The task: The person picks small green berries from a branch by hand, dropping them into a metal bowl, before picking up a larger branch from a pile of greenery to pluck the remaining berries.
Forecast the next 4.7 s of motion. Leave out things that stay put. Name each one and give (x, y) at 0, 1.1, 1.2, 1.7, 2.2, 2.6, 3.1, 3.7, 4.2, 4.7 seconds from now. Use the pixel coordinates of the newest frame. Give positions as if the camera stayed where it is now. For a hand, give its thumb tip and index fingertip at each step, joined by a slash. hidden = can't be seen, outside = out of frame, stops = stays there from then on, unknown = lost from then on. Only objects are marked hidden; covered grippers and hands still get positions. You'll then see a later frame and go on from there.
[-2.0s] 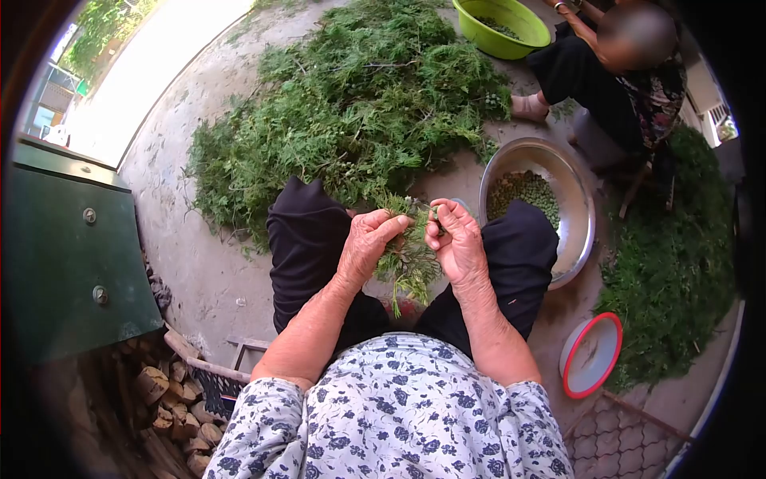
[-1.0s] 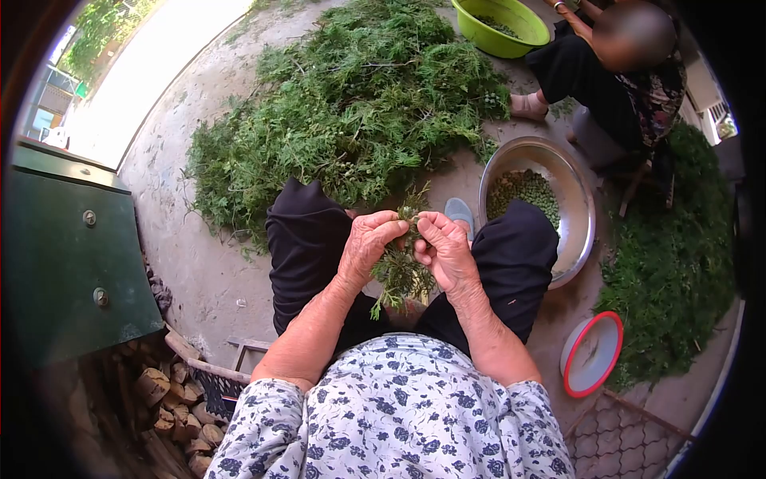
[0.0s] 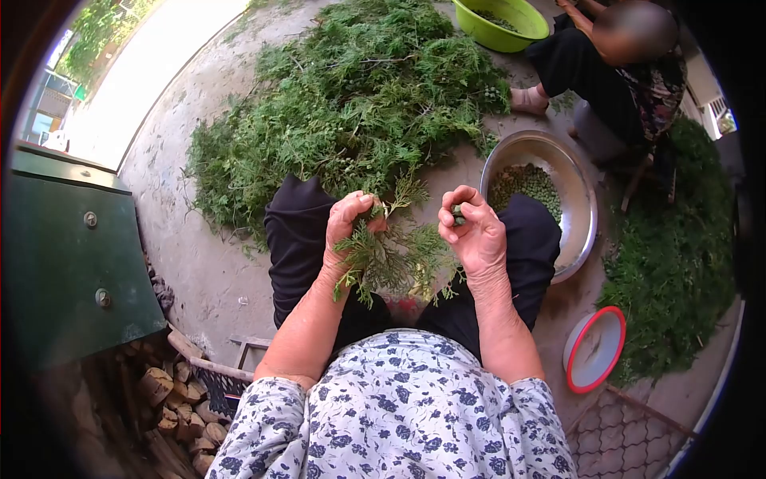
small cypress sprig: (390, 249) (366, 241) (365, 243) (383, 217) (399, 191) (394, 184) (400, 197) hidden hidden hidden
left hand: (366, 197)/(370, 217) (327, 192)/(345, 181) (328, 194)/(345, 179) (395, 212)/(403, 191) (403, 217)/(403, 201) (392, 211)/(388, 199) (384, 188)/(380, 181) (371, 147)/(370, 140) (399, 168)/(401, 155) (380, 90)/(388, 88)
right hand: (474, 192)/(460, 198) (405, 264)/(413, 266) (408, 265)/(418, 267) (415, 251)/(420, 258) (442, 215)/(440, 222) (469, 203)/(461, 205) (475, 201)/(466, 203) (563, 196)/(545, 192) (577, 242)/(557, 235) (584, 231)/(577, 223)

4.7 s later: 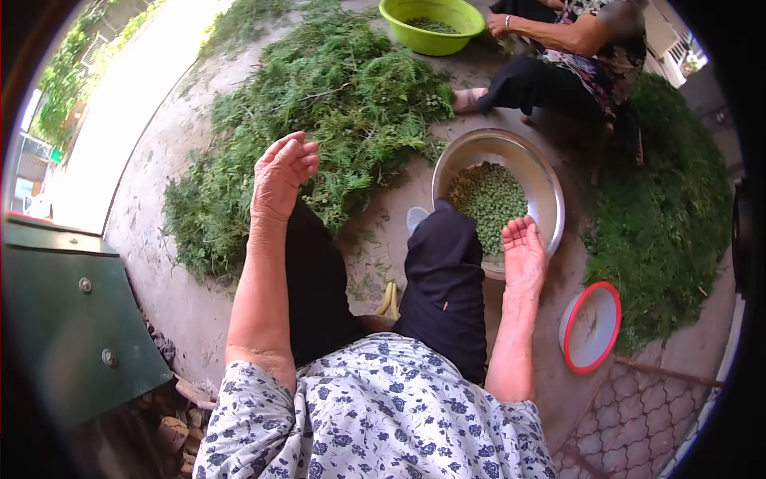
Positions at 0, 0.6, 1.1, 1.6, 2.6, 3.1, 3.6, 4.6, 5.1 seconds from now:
large cypress branch with berries: hidden hidden hidden hidden hidden hidden (259, 194) (237, 193) (234, 164)
left hand: (294, 143)/(304, 137) (228, 182)/(235, 174) (183, 229)/(185, 220) (177, 237)/(181, 229) (195, 250)/(201, 240) (218, 180)/(224, 175) (202, 175)/(205, 175) (151, 206)/(154, 203) (155, 205)/(157, 202)
right hand: (534, 225)/(525, 218) (413, 198)/(408, 192) (399, 194)/(394, 186) (391, 193)/(386, 187) unknown

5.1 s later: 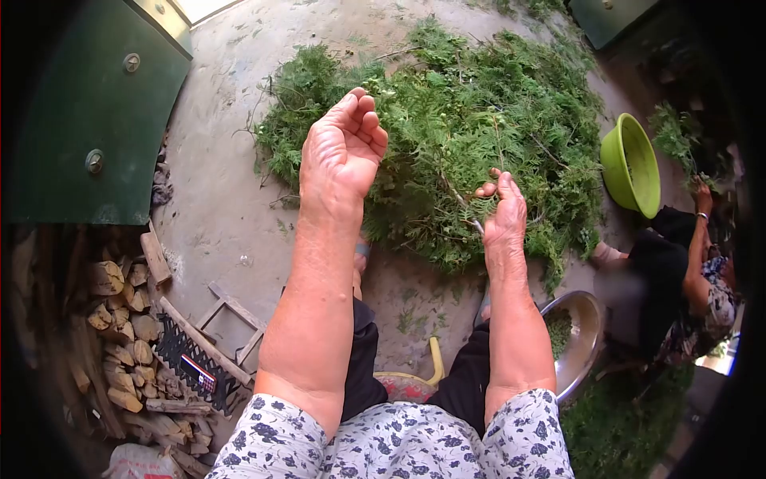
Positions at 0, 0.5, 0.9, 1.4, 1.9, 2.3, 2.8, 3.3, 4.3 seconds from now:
large cypress branch with berries: (479, 162) (575, 159) (565, 223) (549, 225) (555, 219) (571, 227) (568, 226) (566, 229) (558, 222)
left hand: (350, 95)/(355, 93) (383, 97)/(389, 94) (472, 127)/(477, 125) (554, 221)/(549, 224) (559, 228)/(556, 229) (573, 241)/(572, 239) (570, 237)/(569, 237) (568, 245)/(565, 240) (557, 241)/(555, 243)
right hand: (507, 170)/(490, 169) (611, 207)/(595, 197) (595, 250)/(586, 248) (531, 271)/(524, 262) (582, 253)/(583, 243) (575, 242)/(570, 236) (590, 242)/(582, 234) (580, 241)/(575, 233) (588, 244)/(583, 232)

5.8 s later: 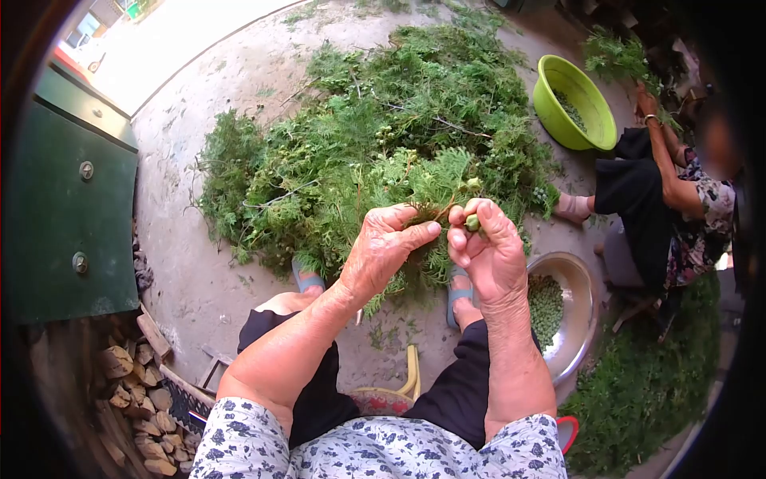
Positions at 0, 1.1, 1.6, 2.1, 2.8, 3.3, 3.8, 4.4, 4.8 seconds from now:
large cypress branch with berries: (407, 201) (400, 207) (401, 209) (405, 212) (417, 222) (413, 229) (395, 211) (384, 215) (390, 218)
small leafy cypress frond: hidden hidden hidden hidden hidden hidden (476, 320) (446, 404) (426, 417)
left hand: (439, 229)/(443, 225) (431, 212)/(423, 227) (432, 218)/(421, 222) (441, 228)/(435, 233) (404, 186)/(408, 193) (414, 197)/(414, 211) (458, 339)/(474, 325) (443, 405)/(424, 388) (424, 422)/(420, 411)
right hand: (488, 202)/(469, 210) (441, 219)/(447, 206) (450, 218)/(444, 214) (446, 219)/(438, 210) (527, 201)/(512, 203) (579, 297)/(573, 301) (423, 283)/(424, 251) (374, 279)/(392, 251) (376, 268)/(384, 259)

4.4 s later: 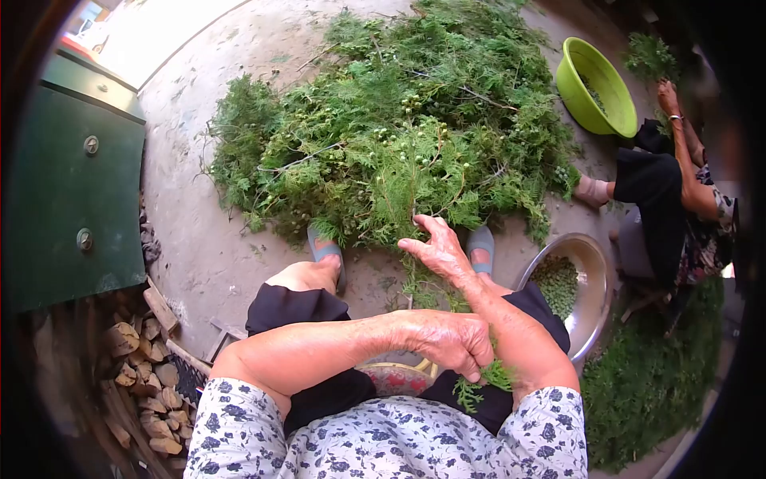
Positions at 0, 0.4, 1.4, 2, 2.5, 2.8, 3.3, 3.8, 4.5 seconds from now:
large cypress branch with berries: (413, 180) (418, 183) (432, 192) (422, 194) (427, 192) (425, 192) (422, 193) (410, 203) (404, 204)
small leafy cypress frond: (481, 381) (456, 395) (511, 338) hidden hidden hidden hidden hidden hidden
bright green cypress frond: hidden hidden hidden hidden hidden hidden hidden (406, 153) (369, 221)
left hand: (476, 382)/(458, 363) (453, 400)/(448, 388) (456, 219)/(458, 225) (444, 222)/(440, 227) (448, 224)/(452, 223) (446, 215)/(451, 218) (440, 221)/(441, 227) (408, 173)/(418, 190) (380, 208)/(397, 240)
right hand: (401, 246)/(418, 218) (401, 235)/(410, 226) (415, 251)/(403, 241) (455, 216)/(455, 210) (470, 197)/(462, 199) (496, 188)/(488, 180) (440, 214)/(450, 201) (507, 171)/(484, 182) (442, 217)/(439, 230)

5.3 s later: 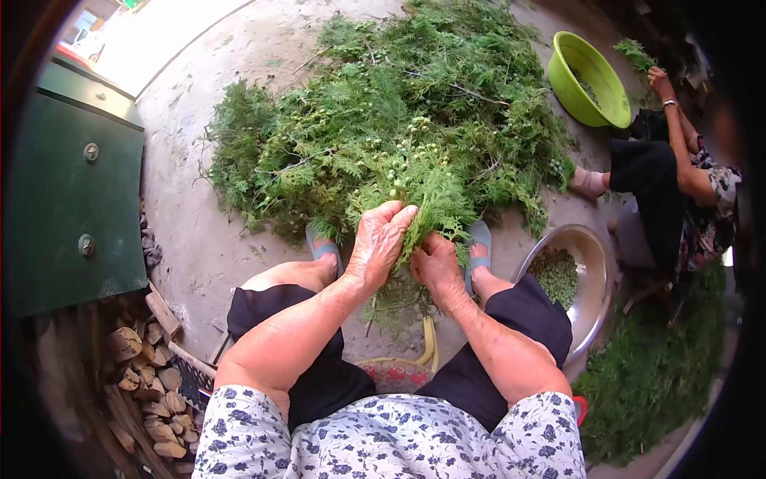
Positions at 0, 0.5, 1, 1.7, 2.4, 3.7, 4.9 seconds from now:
large cypress branch with berries: (405, 192) (410, 192) (410, 192) (410, 192) (410, 192) (464, 175) (427, 184)
bright green cypress frond: (431, 216) (435, 249) (429, 284) (447, 329) (466, 330) (439, 388) (420, 398)
left hand: (414, 215)/(413, 224) (428, 225)/(426, 220) (439, 251)/(439, 245) (451, 309)/(437, 306) (463, 316)/(461, 314) (431, 357)/(411, 351) (384, 314)/(394, 308)
right hand: (405, 250)/(407, 245) (449, 191)/(460, 183) (430, 223)/(435, 229) (568, 229)/(569, 226) (528, 250)/(519, 242) (420, 271)/(426, 271) (393, 313)/(394, 305)

